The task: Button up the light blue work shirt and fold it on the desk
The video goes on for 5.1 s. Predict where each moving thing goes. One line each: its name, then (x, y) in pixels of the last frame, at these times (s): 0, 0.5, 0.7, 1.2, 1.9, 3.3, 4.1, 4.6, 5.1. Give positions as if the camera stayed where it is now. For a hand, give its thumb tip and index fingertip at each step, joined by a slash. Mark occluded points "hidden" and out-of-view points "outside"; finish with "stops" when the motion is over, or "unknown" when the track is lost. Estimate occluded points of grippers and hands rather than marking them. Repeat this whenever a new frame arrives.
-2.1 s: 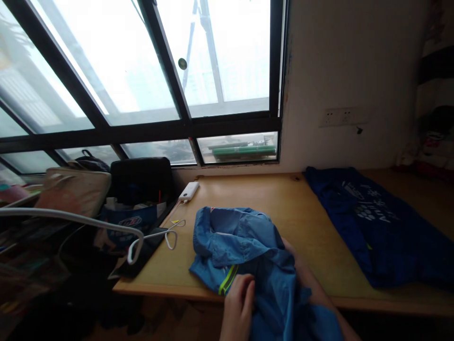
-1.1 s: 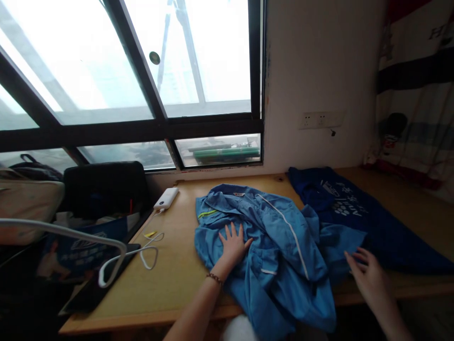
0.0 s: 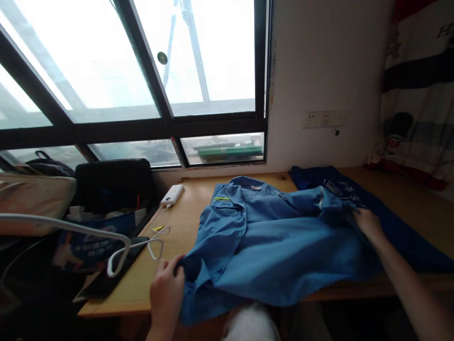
light blue work shirt: (266, 244) (267, 248) (259, 256) (255, 257) (253, 253) (254, 250) (245, 247) stops
left hand: (181, 265)/(184, 256) (220, 280)/(225, 280) (220, 275)/(220, 282) outside (230, 228)/(227, 219) (243, 205)/(245, 202) (245, 206)/(245, 208) (245, 202)/(242, 203) (247, 202)/(244, 203)
right hand: (349, 209)/(347, 213) (345, 228)/(338, 236) (319, 270)/(310, 265) (278, 211)/(285, 202) (257, 180)/(257, 174) (262, 210)/(259, 201) (247, 210)/(249, 207) (254, 199)/(253, 202) (257, 198)/(255, 198)

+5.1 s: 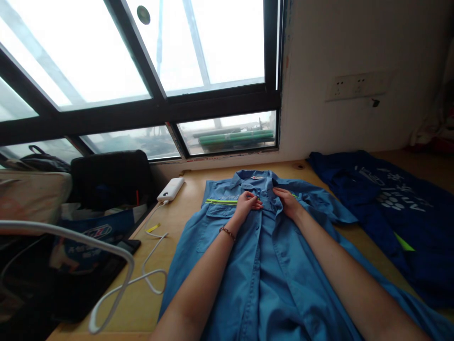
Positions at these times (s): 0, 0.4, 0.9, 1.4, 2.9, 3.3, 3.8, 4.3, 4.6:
right hand: (272, 191)/(269, 190) (266, 198)/(264, 196) (267, 193)/(261, 193) (261, 197)/(258, 197) (261, 201)/(254, 191) (259, 199)/(258, 195) (261, 200)/(259, 196) (264, 198)/(261, 198) (258, 200)/(263, 199)

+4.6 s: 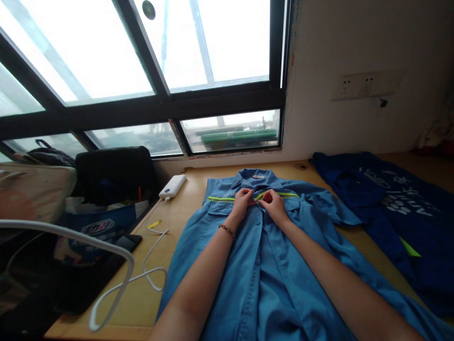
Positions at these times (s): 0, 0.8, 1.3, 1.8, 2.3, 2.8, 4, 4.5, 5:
light blue work shirt: (261, 258) (259, 254) (261, 253) (264, 255) (262, 248) (263, 241) (264, 246) stops
left hand: (255, 190)/(252, 192) (257, 192)/(252, 186) (258, 190)/(255, 185) (257, 208)/(258, 201) (259, 205)/(256, 204) (260, 198)/(257, 198) (257, 202)/(255, 201) (257, 205)/(255, 203) (257, 200)/(254, 203)
right hand: (260, 200)/(265, 198) (263, 221)/(265, 220) (268, 221)/(267, 215) (267, 208)/(264, 210) (262, 202)/(260, 208) (263, 197)/(259, 201) (259, 202)/(256, 201) stops

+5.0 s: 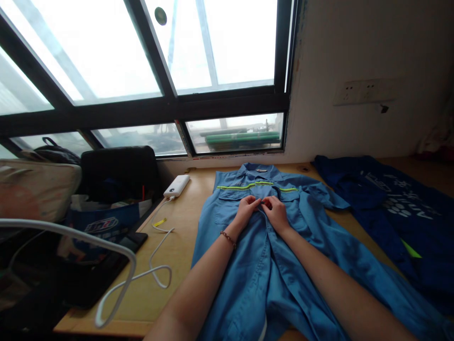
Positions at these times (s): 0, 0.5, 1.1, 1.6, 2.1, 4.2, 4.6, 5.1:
left hand: (262, 200)/(258, 203) (257, 201)/(254, 198) (259, 200)/(253, 197) (262, 202)/(255, 197) (265, 203)/(261, 196) (272, 214)/(267, 212) (274, 217)/(269, 216) (272, 215)/(266, 212)
right hand: (264, 204)/(262, 203) (261, 206)/(262, 206) (263, 206)/(259, 196) (268, 197)/(263, 199) (271, 233)/(272, 231) unknown

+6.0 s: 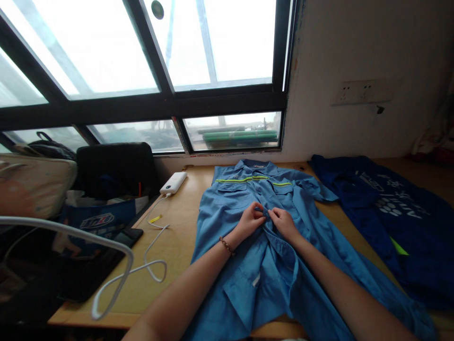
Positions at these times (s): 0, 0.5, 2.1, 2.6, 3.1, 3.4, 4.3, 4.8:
left hand: (268, 218)/(264, 211) (267, 214)/(263, 207) (274, 250)/(272, 225) (267, 232)/(265, 233) (263, 225)/(261, 224) (265, 228)/(262, 227) (266, 234)/(258, 225) (266, 230)/(262, 225)
right hand: (269, 211)/(273, 221) (267, 235)/(267, 233) unknown

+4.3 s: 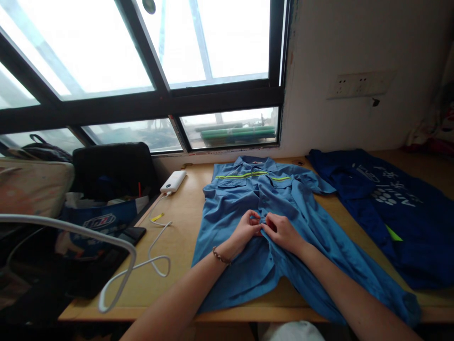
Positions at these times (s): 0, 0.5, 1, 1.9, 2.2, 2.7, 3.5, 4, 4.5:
light blue work shirt: (264, 225) (266, 224) (266, 207) (271, 207) stops
left hand: (266, 226)/(259, 218) (266, 223)/(262, 218) (264, 202)/(265, 198) (278, 228)/(275, 225) (276, 233)/(271, 229) (275, 223)/(270, 220) (273, 220)/(271, 215) stops
right hand: (264, 225)/(270, 230) (266, 214)/(272, 227) (267, 234)/(267, 218) (279, 208)/(281, 208) (279, 208)/(279, 209) (278, 211)/(271, 215) (279, 210)/(271, 213) (278, 209)/(272, 213) (279, 207)/(275, 215)

